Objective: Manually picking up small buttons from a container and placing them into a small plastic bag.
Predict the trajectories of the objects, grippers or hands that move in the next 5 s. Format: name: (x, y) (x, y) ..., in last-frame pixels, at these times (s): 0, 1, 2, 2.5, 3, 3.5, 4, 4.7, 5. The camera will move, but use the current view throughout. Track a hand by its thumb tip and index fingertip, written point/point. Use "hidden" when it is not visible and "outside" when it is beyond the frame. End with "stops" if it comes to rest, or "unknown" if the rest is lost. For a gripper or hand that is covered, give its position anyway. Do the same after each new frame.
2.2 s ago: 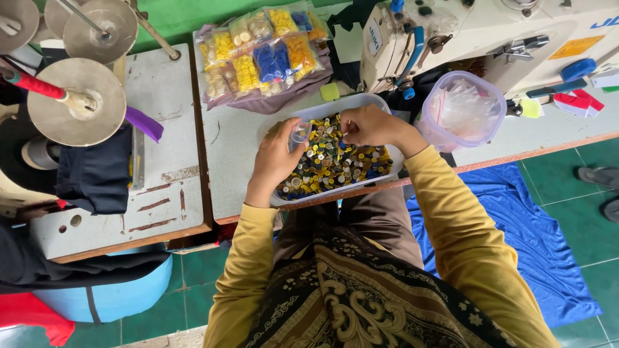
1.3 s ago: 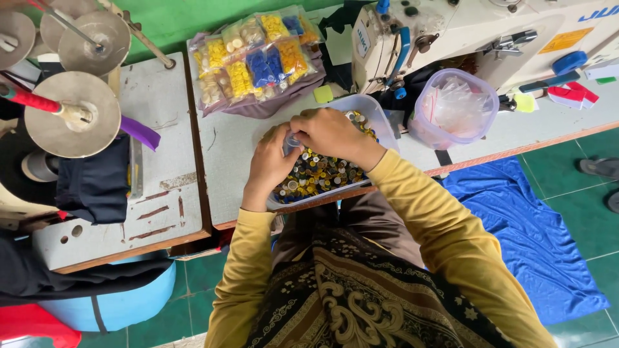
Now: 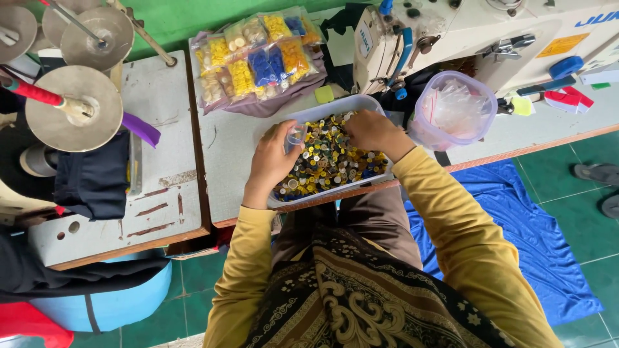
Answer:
right hand: (350, 140)/(352, 137) (309, 131)/(309, 134) (360, 133)/(352, 131) (361, 142)/(362, 141) (343, 145)/(344, 144) (351, 137)/(354, 137) (352, 139)/(353, 137) (350, 153)/(351, 148) (351, 138)/(357, 143)

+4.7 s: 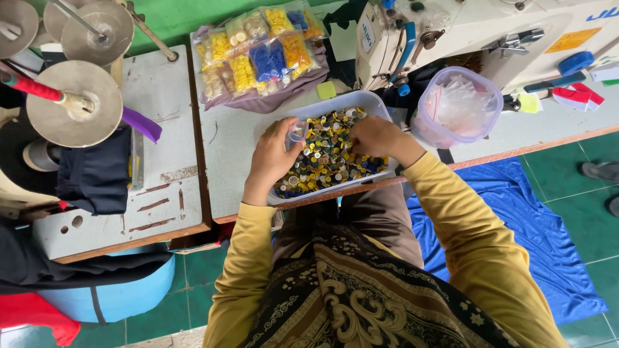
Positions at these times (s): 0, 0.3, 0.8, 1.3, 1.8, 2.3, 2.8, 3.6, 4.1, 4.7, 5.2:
small blue button: hidden hidden hidden hidden hidden hidden hidden hidden (339, 139) (300, 138) hidden
right hand: (352, 150)/(354, 144) (354, 134)/(360, 139) (309, 124)/(311, 130) (303, 126)/(294, 130) (356, 165)/(356, 162) (364, 160)/(364, 161) (363, 163)/(367, 156) (357, 153)/(361, 150) (341, 140)/(340, 139) (307, 134)/(303, 139) (362, 174)/(366, 155)

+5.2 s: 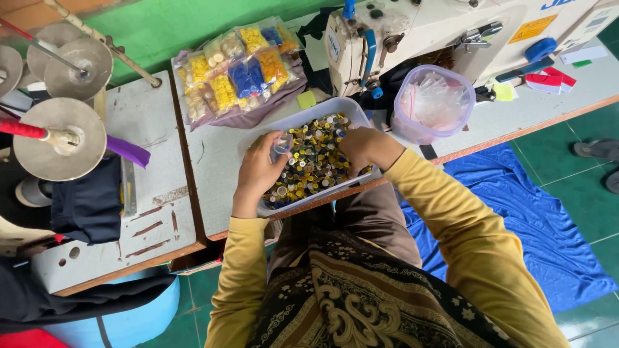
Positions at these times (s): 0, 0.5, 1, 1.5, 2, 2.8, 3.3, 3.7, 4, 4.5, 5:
small blue button: hidden hidden hidden hidden hidden hidden (322, 126) (323, 121) (293, 132) hidden hidden
right hand: (349, 176)/(352, 157) (310, 157)/(302, 140) (322, 133)/(312, 129) (339, 129)/(337, 131) (329, 136)/(332, 133) (328, 126)/(321, 123) (326, 125)/(318, 121) (326, 128)/(313, 117) (296, 129)/(288, 128) (354, 134)/(354, 137) (348, 134)/(351, 135)

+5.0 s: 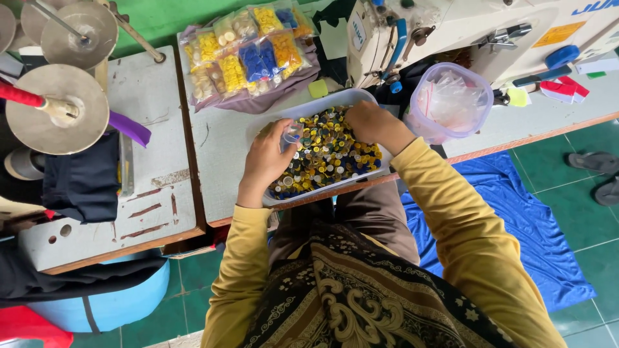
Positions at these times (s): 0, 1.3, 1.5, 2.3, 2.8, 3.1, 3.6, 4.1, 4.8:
small blue button: hidden hidden hidden hidden (345, 138) (318, 128) hidden hidden hidden
right hand: (358, 129)/(361, 130) (351, 147)/(359, 144) (345, 148)/(352, 146) (348, 136)/(350, 137) (343, 137)/(348, 139) (321, 129)/(320, 130) (327, 135)/(323, 139) (345, 160)/(347, 160) (345, 159)/(344, 163)

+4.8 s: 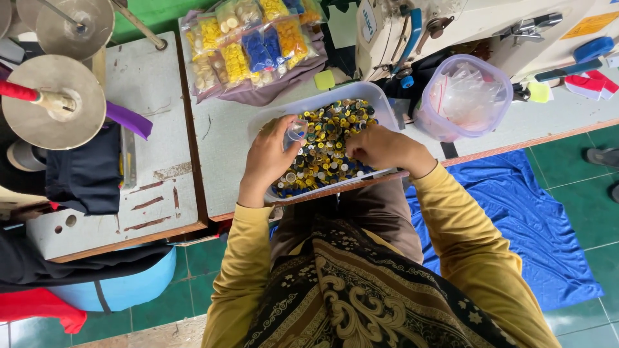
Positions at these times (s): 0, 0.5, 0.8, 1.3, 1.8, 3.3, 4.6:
small blue button: hidden (348, 151) (345, 148) (339, 129) (294, 125) hidden hidden
right hand: (351, 154)/(350, 158) (346, 157)/(342, 152) (345, 151)/(337, 147) (340, 130)/(335, 129) (297, 127)/(293, 126) (332, 112)/(340, 113) (339, 108)/(346, 113)

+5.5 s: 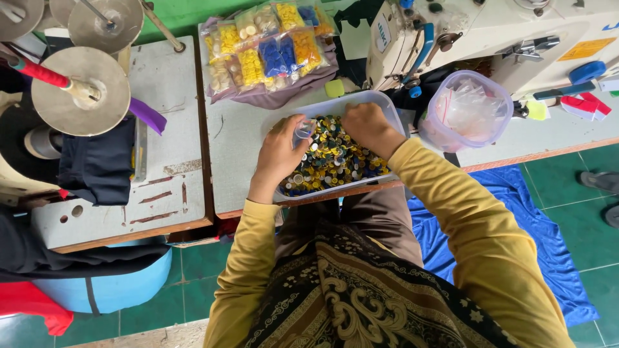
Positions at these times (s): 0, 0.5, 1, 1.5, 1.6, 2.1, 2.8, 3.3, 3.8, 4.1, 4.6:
right hand: (358, 118)/(358, 125) (348, 126)/(346, 127) (349, 136)/(348, 133) (355, 138)/(350, 136) (352, 135)/(348, 134) (331, 114)/(322, 114) (340, 130)/(336, 129) (345, 117)/(337, 111) (351, 116)/(341, 113) (376, 126)/(373, 127) (361, 114)/(359, 115)

